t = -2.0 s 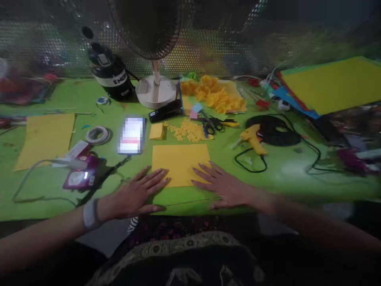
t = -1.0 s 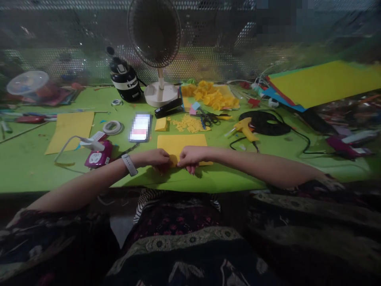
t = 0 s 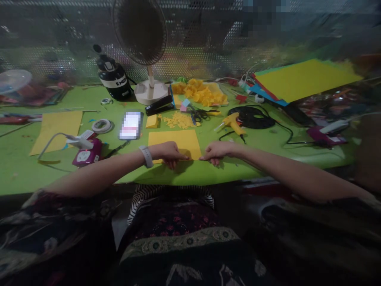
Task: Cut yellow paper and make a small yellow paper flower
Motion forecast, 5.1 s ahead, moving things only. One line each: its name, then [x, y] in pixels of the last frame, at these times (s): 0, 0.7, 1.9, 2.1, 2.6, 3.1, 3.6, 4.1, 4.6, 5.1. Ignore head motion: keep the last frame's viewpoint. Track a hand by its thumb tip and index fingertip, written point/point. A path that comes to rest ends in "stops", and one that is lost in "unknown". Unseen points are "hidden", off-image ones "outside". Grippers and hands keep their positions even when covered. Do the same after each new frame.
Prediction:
folded yellow paper sheet: [174, 145] [174, 146] [171, 146] [170, 144] [170, 146] [170, 147] [170, 147] [166, 143] stops
small stack of yellow paper squares: [153, 122] [153, 122] [153, 122] [153, 122] [153, 122] [153, 122] [153, 122] [159, 108] [182, 105] [182, 105]
left hand: [191, 160]/[175, 165] [159, 165]/[140, 167] [172, 164]/[173, 142] [176, 160]/[176, 141] [177, 162]/[177, 142] [176, 165]/[177, 145] [177, 164]/[178, 144] [174, 159]/[173, 141] [172, 157]/[171, 140] [172, 156]/[171, 139]
right hand: [194, 164]/[209, 160] [195, 164]/[210, 160] [187, 140]/[187, 129] [185, 137]/[184, 128] [189, 121]/[188, 119] [169, 137]/[164, 125] [155, 117]/[161, 117] [164, 104]/[167, 106] [203, 103]/[202, 102] [210, 120]/[205, 112]

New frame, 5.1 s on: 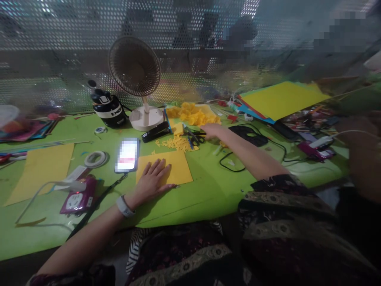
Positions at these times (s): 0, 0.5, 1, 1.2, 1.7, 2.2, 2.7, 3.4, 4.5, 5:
yellow and black utility knife: [204, 133] [207, 124] [213, 117] [218, 114] [215, 167] [214, 169] [214, 169] [214, 169] [213, 169] [212, 173]
right hand: [206, 141]/[200, 133] [214, 125]/[210, 117] [221, 115]/[220, 108] [227, 117]/[228, 108] [217, 169]/[222, 169] [215, 171]/[223, 168] [215, 170]/[223, 169] [215, 170]/[224, 169] [215, 171]/[223, 169] [211, 174]/[219, 171]

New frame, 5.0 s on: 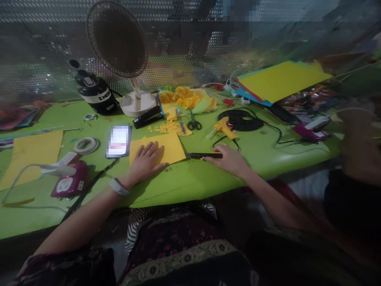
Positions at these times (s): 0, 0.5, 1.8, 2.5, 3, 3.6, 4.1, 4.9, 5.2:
right hand: [204, 157]/[213, 154] [212, 154]/[220, 152] [209, 153]/[217, 152] [204, 155]/[211, 154] [202, 156]/[210, 151] [203, 155]/[213, 151] [205, 157]/[214, 153] [202, 159]/[211, 157] [200, 159]/[208, 156]

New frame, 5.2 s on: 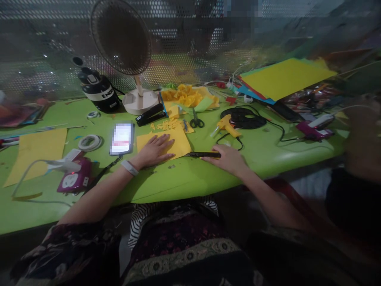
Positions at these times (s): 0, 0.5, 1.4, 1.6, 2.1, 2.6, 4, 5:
yellow and black utility knife: [202, 154] [200, 156] [194, 157] [194, 158] [193, 157] [191, 159] [171, 163] [179, 135]
left hand: [174, 155]/[174, 140] [174, 155]/[174, 139] [170, 150]/[174, 140] [170, 149]/[173, 139] [160, 147]/[166, 142] stops
right hand: [202, 157]/[211, 154] [200, 158]/[209, 155] [193, 160]/[202, 156] [193, 160]/[203, 156] [190, 160]/[199, 156] [188, 163]/[197, 158] [170, 165]/[181, 160] [180, 139]/[190, 139]

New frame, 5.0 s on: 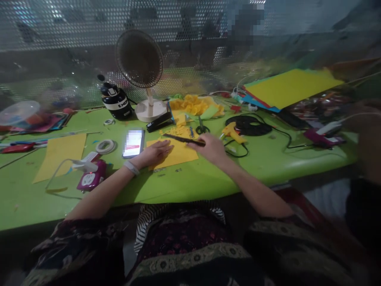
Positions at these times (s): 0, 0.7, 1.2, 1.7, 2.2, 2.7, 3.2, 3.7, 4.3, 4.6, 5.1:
folded yellow paper sheet: [171, 153] [171, 153] [171, 156] [171, 157] [171, 157] [171, 157] [176, 158] stops
yellow and black utility knife: [186, 141] [198, 119] [205, 124] stops
left hand: [167, 153]/[172, 147] [168, 154]/[171, 147] [170, 176]/[172, 151] [170, 173]/[173, 157] [168, 173]/[171, 161] [162, 168]/[171, 161] [163, 160]/[163, 164] [183, 184]/[183, 158] stops
right hand: [186, 144]/[196, 144] [198, 122]/[203, 118] [184, 171]/[179, 156] [185, 163]/[180, 158] [185, 168]/[181, 158] [186, 170]/[182, 158] [189, 154]/[195, 160] [189, 150]/[190, 151] [185, 182]/[178, 155] [184, 180]/[179, 154] [183, 179]/[178, 156]

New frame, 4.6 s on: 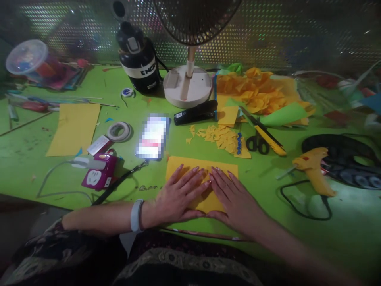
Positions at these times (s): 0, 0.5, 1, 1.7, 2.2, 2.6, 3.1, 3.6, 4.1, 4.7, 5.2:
folded yellow paper sheet: [202, 176] [203, 175] [203, 175] [201, 177] [199, 176] [198, 175] [199, 175] [199, 176] [199, 181] [199, 180] [195, 166]
left hand: [204, 217]/[210, 182] [203, 218]/[210, 185] [203, 218]/[210, 185] [201, 214]/[210, 185] [199, 215]/[211, 185] [200, 214]/[212, 186] [198, 213]/[211, 186] [194, 215]/[206, 184] [167, 214]/[175, 180] [169, 213]/[173, 174] [171, 192]/[171, 160]
right hand: [205, 212]/[209, 176] [205, 212]/[207, 178] [206, 210]/[208, 177] [203, 211]/[207, 178] [202, 212]/[204, 178] [201, 212]/[204, 178] [201, 212]/[204, 177] [204, 215]/[204, 175] [225, 211]/[228, 174] [204, 214]/[212, 175] [216, 196]/[222, 164]

